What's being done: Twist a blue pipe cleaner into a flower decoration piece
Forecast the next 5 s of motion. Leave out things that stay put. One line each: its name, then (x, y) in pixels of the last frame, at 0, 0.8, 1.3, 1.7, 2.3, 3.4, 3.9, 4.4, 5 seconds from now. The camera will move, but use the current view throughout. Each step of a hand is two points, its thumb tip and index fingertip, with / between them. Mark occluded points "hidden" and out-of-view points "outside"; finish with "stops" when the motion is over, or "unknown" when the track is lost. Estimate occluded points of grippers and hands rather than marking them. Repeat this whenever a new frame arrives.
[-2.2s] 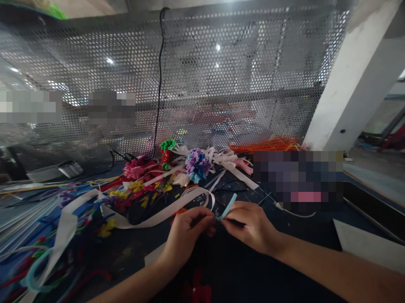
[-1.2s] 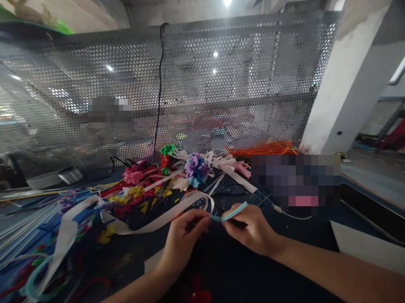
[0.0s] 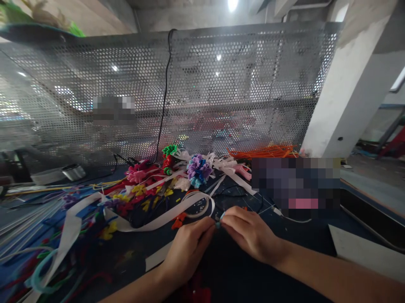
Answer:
light blue pipe cleaner: (219, 223) (225, 229) (225, 219) (219, 225) (220, 228) (218, 221) (219, 223) (224, 222) (222, 218)
right hand: (227, 226)/(219, 225) (224, 235)/(222, 232) (224, 221)/(238, 222) (223, 230)/(220, 228) (225, 231)/(220, 233) (224, 224)/(221, 225) (228, 222)/(221, 229) (224, 227)/(221, 232) (227, 222)/(223, 222)

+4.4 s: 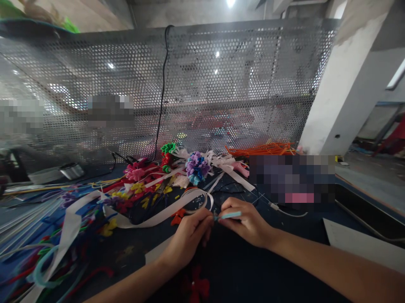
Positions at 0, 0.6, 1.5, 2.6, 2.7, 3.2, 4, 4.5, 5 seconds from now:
right hand: (221, 222)/(218, 226) (224, 216)/(220, 217) (227, 221)/(217, 227) (223, 214)/(217, 209) (223, 217)/(215, 213) (225, 217)/(220, 222) (222, 213)/(230, 213) (225, 215)/(217, 214) (225, 211)/(215, 209)

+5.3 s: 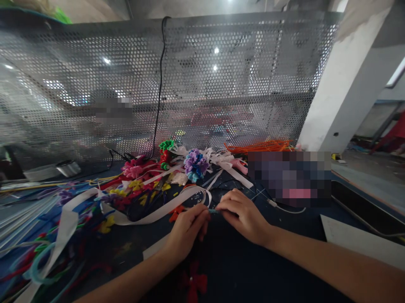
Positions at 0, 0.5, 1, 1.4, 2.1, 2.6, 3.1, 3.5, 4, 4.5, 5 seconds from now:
right hand: (223, 211)/(215, 211) (226, 212)/(214, 209) (231, 216)/(214, 207) (221, 219)/(216, 210) (222, 210)/(233, 209) (224, 209)/(220, 206) (228, 211)/(216, 214) (220, 218)/(214, 216) (221, 214)/(222, 208) (223, 207)/(220, 209) (229, 209)/(222, 219)

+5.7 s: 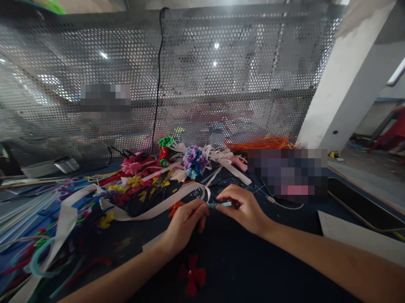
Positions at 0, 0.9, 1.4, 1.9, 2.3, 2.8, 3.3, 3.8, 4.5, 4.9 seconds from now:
left hand: (207, 204)/(208, 218) (202, 198)/(204, 211) (204, 201)/(206, 214) stops
right hand: (218, 208)/(218, 204) (220, 215)/(216, 213) (224, 204)/(213, 198) (225, 203)/(214, 201) (225, 203)/(214, 202) (225, 207)/(215, 209) (219, 217)/(216, 216) (219, 213)/(221, 215) (221, 209)/(215, 201) (221, 207)/(212, 205)

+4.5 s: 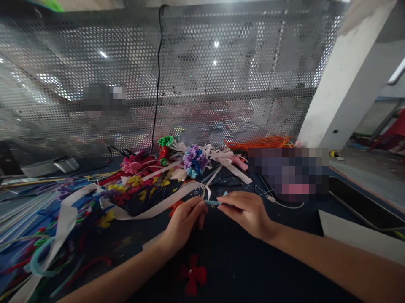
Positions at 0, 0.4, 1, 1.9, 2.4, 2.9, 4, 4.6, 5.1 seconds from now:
right hand: (222, 208)/(215, 200) (222, 206)/(213, 204) (223, 209)/(215, 212) (223, 200)/(229, 199) (225, 209)/(216, 212) (220, 210)/(217, 213) (217, 211)/(216, 208) (220, 208)/(210, 202) (224, 215)/(211, 210)

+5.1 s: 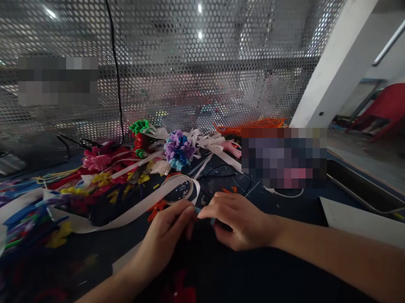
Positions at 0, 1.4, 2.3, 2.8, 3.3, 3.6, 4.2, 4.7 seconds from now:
light blue pipe cleaner: (198, 211) (202, 203) (202, 209) (202, 212) (204, 206) (200, 198) (180, 175) (182, 177)
left hand: (194, 207)/(191, 231) (193, 204)/(196, 223) (191, 203)/(195, 221) (193, 205)/(196, 223) (190, 202)/(195, 219) (189, 199)/(193, 214) (175, 179)/(176, 191) (177, 181)/(176, 191)
right hand: (216, 223)/(198, 221) (214, 203)/(212, 199) (211, 217)/(210, 218) (216, 208)/(208, 219) (215, 209)/(211, 205) (222, 188)/(224, 179) (272, 124)/(268, 130) (265, 124)/(262, 126)

